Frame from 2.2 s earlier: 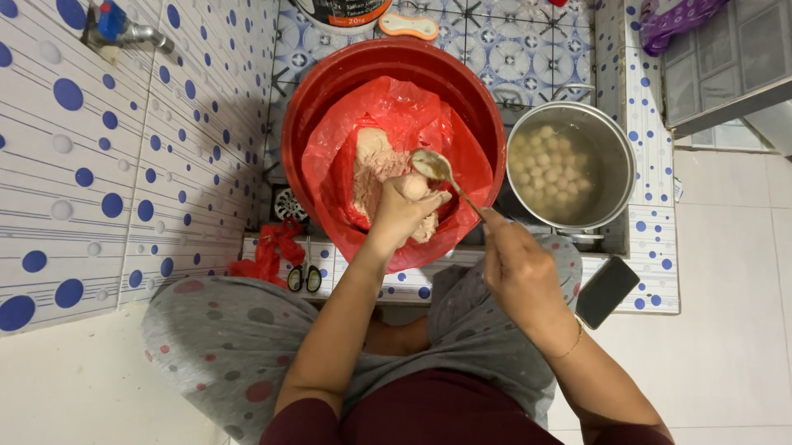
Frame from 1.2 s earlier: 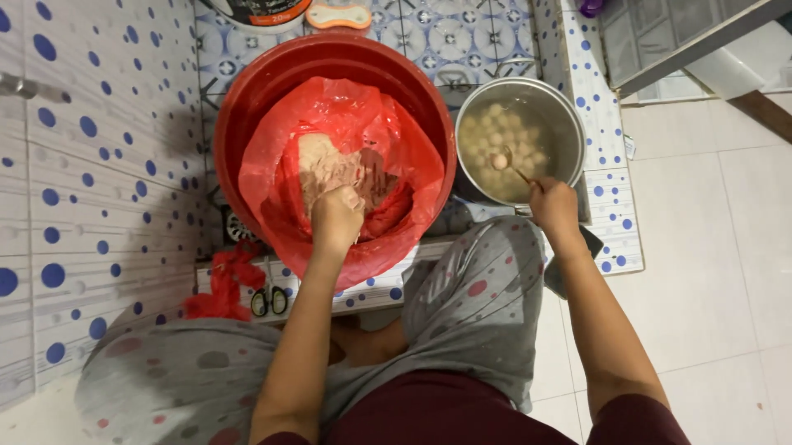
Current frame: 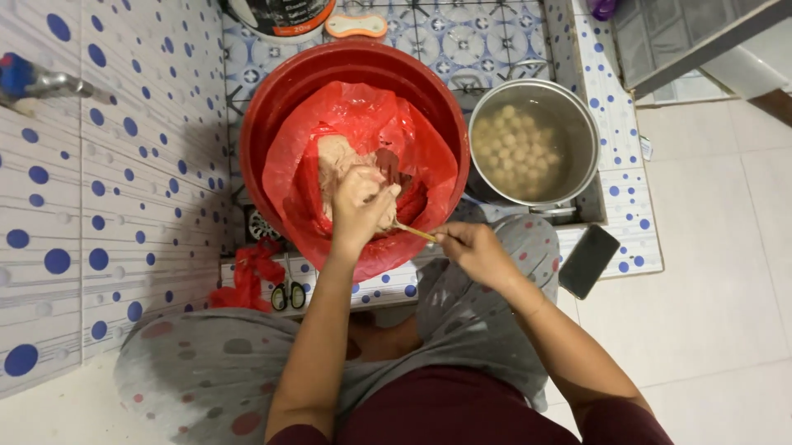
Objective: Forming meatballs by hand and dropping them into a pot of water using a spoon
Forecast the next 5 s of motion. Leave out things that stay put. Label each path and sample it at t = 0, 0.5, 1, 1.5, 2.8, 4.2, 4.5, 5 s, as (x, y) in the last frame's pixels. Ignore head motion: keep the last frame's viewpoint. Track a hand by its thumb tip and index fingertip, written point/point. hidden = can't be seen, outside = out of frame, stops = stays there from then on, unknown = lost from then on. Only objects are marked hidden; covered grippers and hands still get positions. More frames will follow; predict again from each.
gold metal spoon: (407, 229) (412, 223) (465, 193) (468, 183) (467, 185) (411, 187) (399, 192) (412, 217)
pale meatball: hidden hidden hidden hidden (358, 184) (373, 192) (367, 193) (387, 207)
left hand: (399, 185)/(382, 177) (363, 172)/(365, 176) (366, 179)/(345, 187) (347, 171)/(337, 170) (393, 188)/(370, 187) (404, 197)/(387, 189) (400, 193)/(390, 196) (384, 207)/(385, 202)
right hand: (439, 237)/(431, 237) (448, 233)/(439, 231) (488, 216)/(481, 210) (484, 210)/(478, 202) (484, 211)/(477, 203) (449, 220)/(436, 207) (440, 224)/(427, 213) (447, 230)/(438, 233)

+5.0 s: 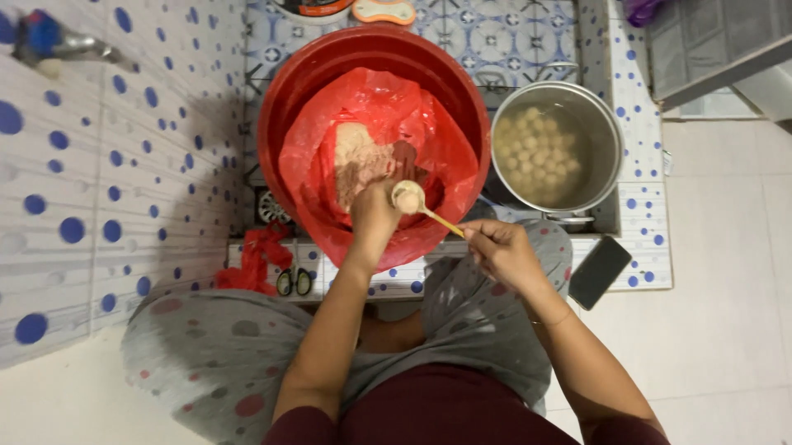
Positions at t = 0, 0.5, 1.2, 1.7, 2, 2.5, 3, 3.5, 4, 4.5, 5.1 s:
gold metal spoon: (432, 214) (574, 186) (568, 164) (434, 236) (452, 230) (401, 229) (420, 212) (497, 179) (505, 176) stops
pale meatball: (407, 201) (555, 175) hidden hidden hidden hidden hidden hidden hidden hidden hidden
left hand: (400, 201)/(401, 195) (388, 191)/(385, 190) (400, 181)/(389, 187) (427, 204)/(429, 192) (449, 202)/(448, 197) (354, 156)/(357, 164) (359, 162)/(372, 175) (386, 172)/(369, 174) (383, 168)/(380, 173) (411, 185)/(388, 191) (413, 191)/(401, 187)
right hand: (466, 230)/(457, 232) (589, 196)/(587, 195) (588, 186)/(582, 180) (464, 247)/(454, 244) (481, 236)/(468, 237) (445, 258)/(434, 248) (452, 234)/(436, 226) (516, 205)/(512, 199) stops

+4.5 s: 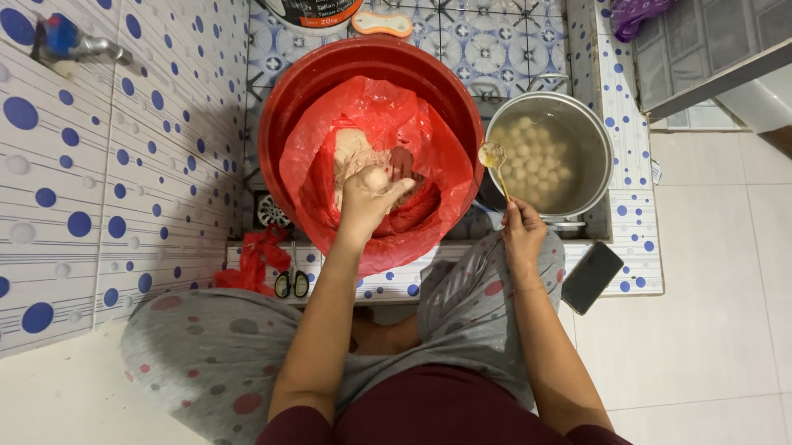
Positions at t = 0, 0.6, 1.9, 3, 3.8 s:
gold metal spoon: (500, 177) (500, 177) (500, 178) (458, 176) (419, 203)
pale meatball: (376, 178) (383, 182) hidden (391, 183) (396, 193)
left hand: (411, 183)/(388, 188) (412, 189)/(401, 185) (404, 175)/(404, 184) (430, 190)/(417, 173) (393, 194)/(399, 194)
right hand: (513, 202)/(508, 195) (514, 203)/(508, 196) (514, 202)/(509, 196) (490, 211)/(482, 199) (445, 227)/(437, 222)

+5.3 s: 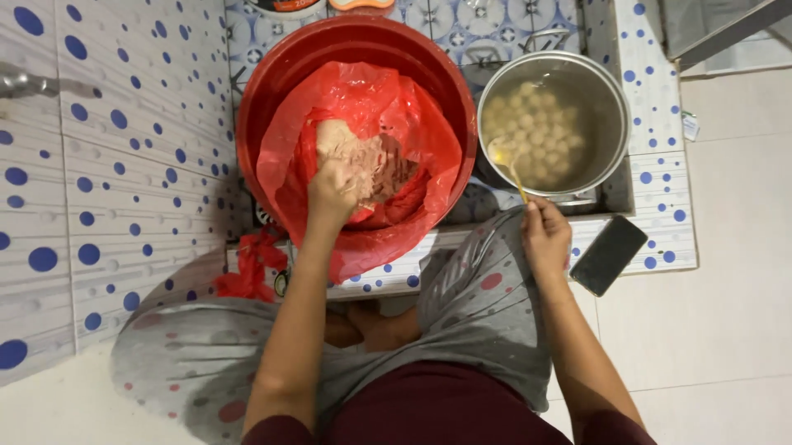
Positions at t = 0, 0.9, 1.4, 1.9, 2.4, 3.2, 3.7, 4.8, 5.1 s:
gold metal spoon: (514, 174) (519, 161) (518, 161) (520, 159) (520, 158) (520, 157) (524, 161) stops
mound of pink meat paste: (354, 161) (345, 170) (344, 175) (345, 170) (345, 171) (353, 168) stops
left hand: (358, 181)/(347, 172) (393, 171)/(396, 160) (383, 171)/(384, 163) (385, 179)/(385, 169) (379, 182)/(370, 178) (350, 217)/(361, 198) (342, 132)/(338, 133) (378, 155)/(344, 129) (302, 114)/(343, 147)
right hand: (532, 204)/(524, 199) (534, 195)/(528, 186) (533, 195)/(528, 186) (533, 192)/(528, 183) (535, 191)/(528, 183) (536, 191)/(530, 182) (536, 195)/(530, 186) (530, 200)/(527, 192) (533, 194)/(531, 186)

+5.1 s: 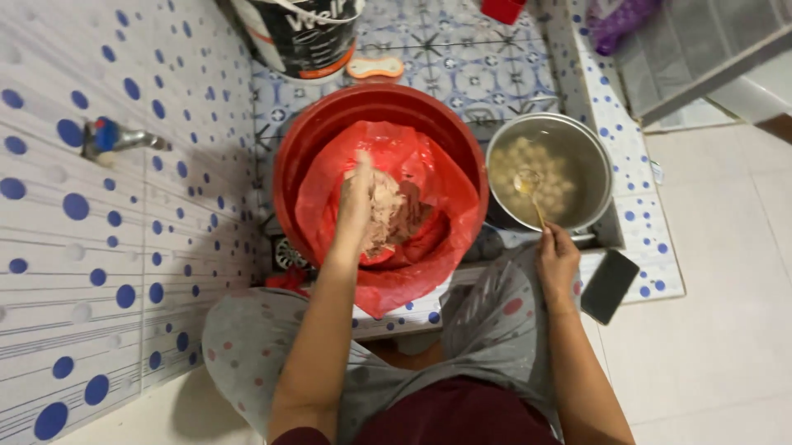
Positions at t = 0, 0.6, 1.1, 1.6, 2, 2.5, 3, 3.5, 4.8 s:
left hand: (365, 161)/(392, 188) (408, 177)/(391, 190) (415, 178)/(402, 170) (423, 193)/(399, 183) (409, 182)/(397, 165) (422, 196)/(393, 195) (416, 189)/(403, 174) (415, 180)/(404, 186) (418, 189)/(404, 171)

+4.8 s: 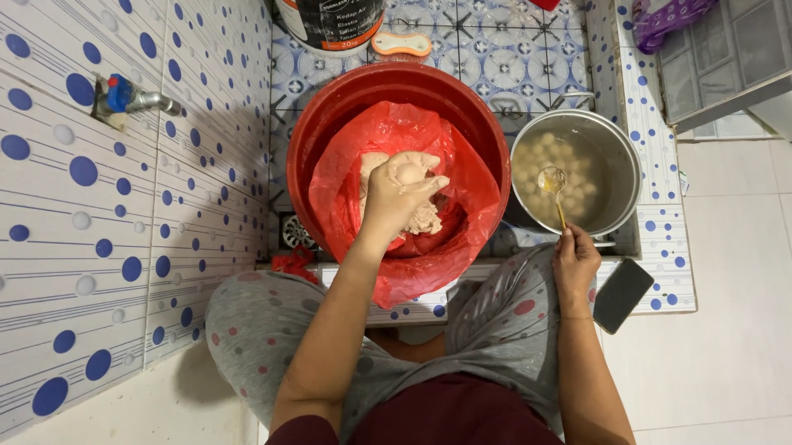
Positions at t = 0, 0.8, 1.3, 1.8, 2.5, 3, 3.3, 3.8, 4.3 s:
gold metal spoon: (557, 200) (507, 186) (458, 178) (448, 207) (614, 182) (618, 165) (513, 202) (449, 232) (455, 230)
pale meatball: (408, 173) (416, 176) (413, 177) (423, 194) (604, 170) hidden hidden hidden hidden
left hand: (447, 182)/(433, 162) (456, 185)/(440, 166) (451, 186)/(436, 192) (419, 198)/(420, 197) (415, 200)/(410, 200) (418, 204)/(409, 204) (435, 190)/(417, 198) (439, 178)/(426, 165) (412, 186)/(408, 187)
right hand: (569, 230)/(564, 224) (536, 226)/(531, 213) (498, 219)/(487, 207) (477, 231)/(468, 228) (628, 198)/(624, 200) (631, 188)/(624, 187) (535, 221)/(529, 228) (469, 249)/(461, 244) (483, 256)/(471, 250)

